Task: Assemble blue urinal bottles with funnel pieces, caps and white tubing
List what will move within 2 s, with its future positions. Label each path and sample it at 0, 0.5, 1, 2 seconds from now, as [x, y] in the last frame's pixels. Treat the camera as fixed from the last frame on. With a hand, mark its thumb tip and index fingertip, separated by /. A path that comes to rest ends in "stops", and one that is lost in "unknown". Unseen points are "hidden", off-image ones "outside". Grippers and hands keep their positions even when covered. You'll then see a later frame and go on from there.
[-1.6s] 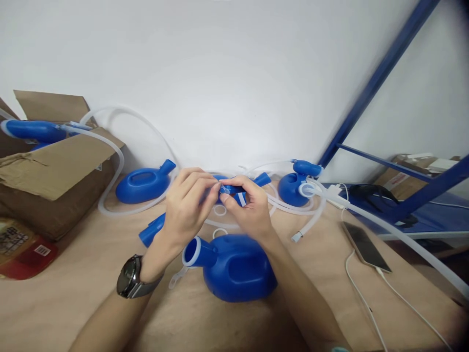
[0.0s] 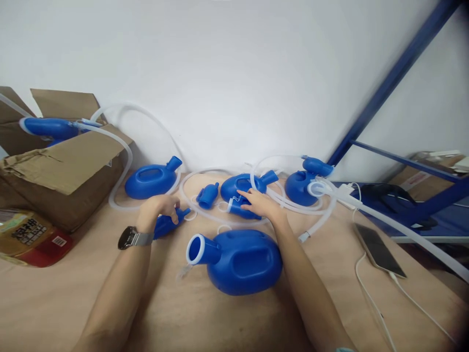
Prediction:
left hand: [174, 223]/[178, 210] [171, 203]/[167, 191] [197, 211]/[198, 196] [200, 210]/[201, 195]
right hand: [242, 205]/[238, 191] [250, 201]/[253, 184] [265, 197]/[266, 196] [335, 174]/[338, 185]

